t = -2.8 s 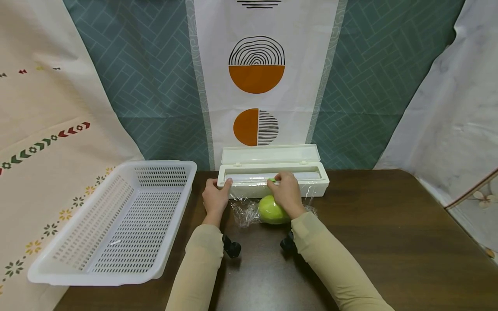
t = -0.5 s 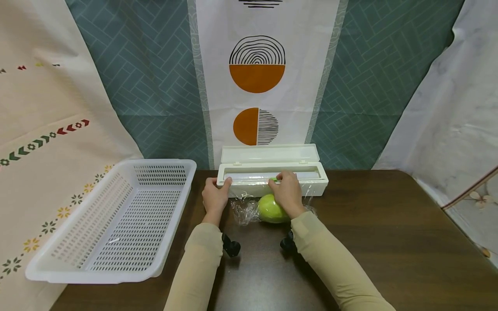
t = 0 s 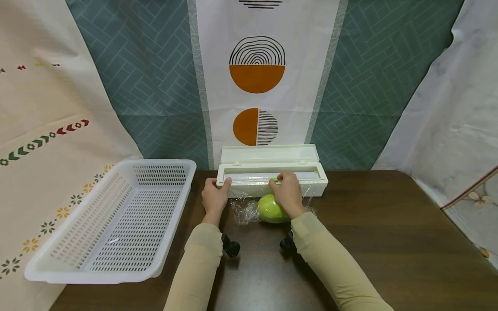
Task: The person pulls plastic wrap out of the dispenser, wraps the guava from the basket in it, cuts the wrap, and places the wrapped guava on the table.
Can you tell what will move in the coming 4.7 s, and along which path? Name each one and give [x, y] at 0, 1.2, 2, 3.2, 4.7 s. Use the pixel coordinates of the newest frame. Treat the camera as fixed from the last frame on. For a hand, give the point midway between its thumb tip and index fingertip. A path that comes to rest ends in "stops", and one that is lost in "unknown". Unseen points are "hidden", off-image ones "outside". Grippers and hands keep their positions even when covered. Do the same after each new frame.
small green slide cutter: [275, 180] [279, 180] [280, 180] [283, 180] [286, 180]
right hand: [272, 180] [274, 180] [275, 181] [279, 182] [283, 182]

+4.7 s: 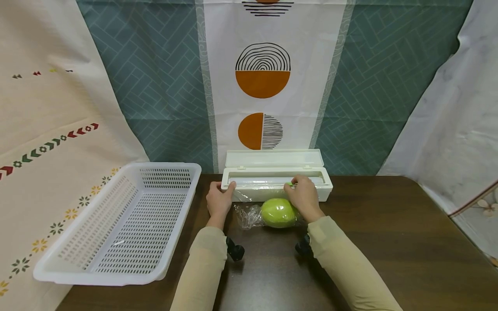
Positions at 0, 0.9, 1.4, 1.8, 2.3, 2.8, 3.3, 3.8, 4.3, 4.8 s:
small green slide cutter: [291, 184] [295, 184] [295, 184] [296, 184] [298, 184] [301, 184] [302, 185] stops
right hand: [287, 186] [290, 186] [291, 185] [292, 185] [293, 185] [297, 185] [298, 185] [300, 185] stops

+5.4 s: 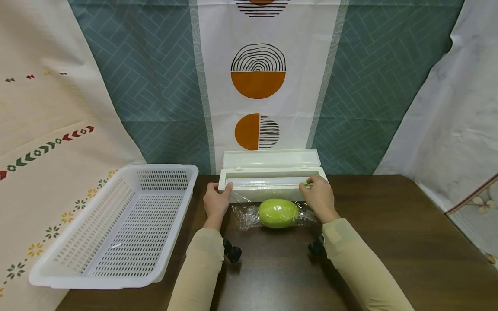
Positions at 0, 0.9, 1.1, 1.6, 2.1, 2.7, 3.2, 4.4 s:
small green slide cutter: [306, 183] [308, 183] [308, 183] [310, 184] [311, 183] [313, 184] [314, 183] [317, 183]
right hand: [302, 184] [305, 184] [305, 184] [306, 183] [307, 184] [309, 183] [311, 184] [314, 182]

